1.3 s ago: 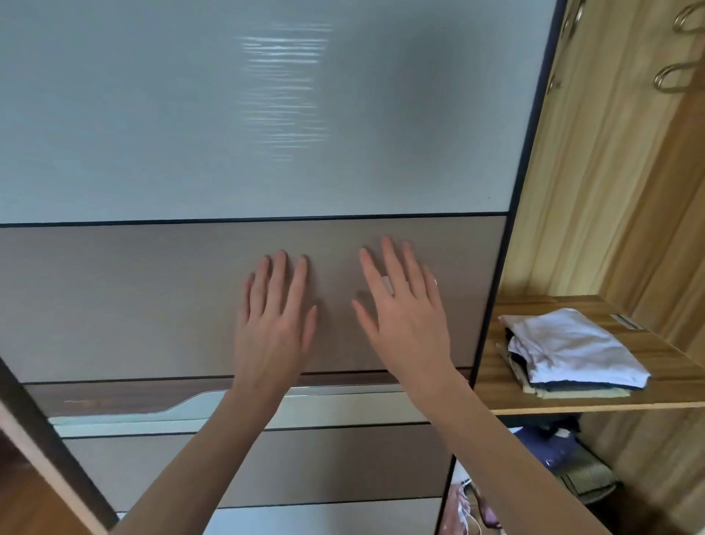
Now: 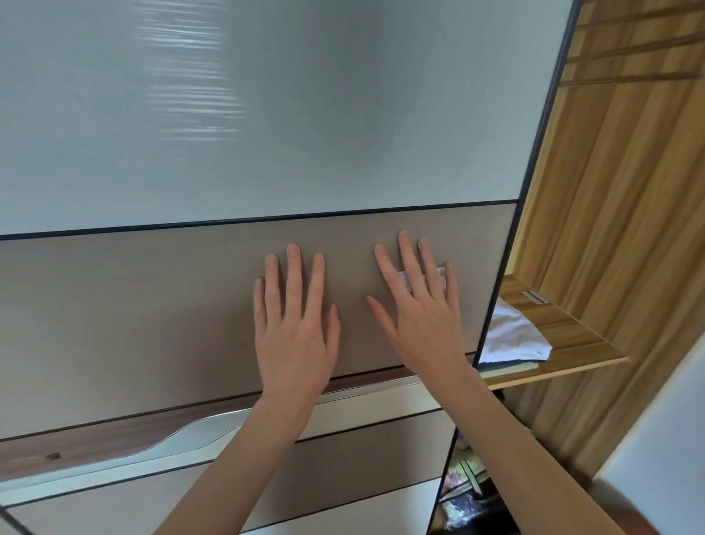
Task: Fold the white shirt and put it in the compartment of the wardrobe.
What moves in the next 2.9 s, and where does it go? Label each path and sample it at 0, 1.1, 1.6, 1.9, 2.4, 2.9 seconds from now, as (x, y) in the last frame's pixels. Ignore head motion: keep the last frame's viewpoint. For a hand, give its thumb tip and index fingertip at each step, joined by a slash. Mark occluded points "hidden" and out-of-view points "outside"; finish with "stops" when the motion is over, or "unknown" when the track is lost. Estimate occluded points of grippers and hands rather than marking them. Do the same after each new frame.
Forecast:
grey and beige sliding wardrobe door: (215, 309) (439, 282) (504, 278) (531, 273) (569, 274) (579, 282)
left hand: (324, 303)/(308, 258) (472, 293)/(457, 254) (517, 291)/(512, 250) (539, 294)/(542, 250) (541, 297)/(556, 256) (563, 300)/(554, 258)
right hand: (375, 298)/(390, 250) (558, 274)/(580, 231) (565, 272)/(585, 227) (597, 265)/(614, 224) (639, 262)/(658, 221) (657, 278)/(682, 235)

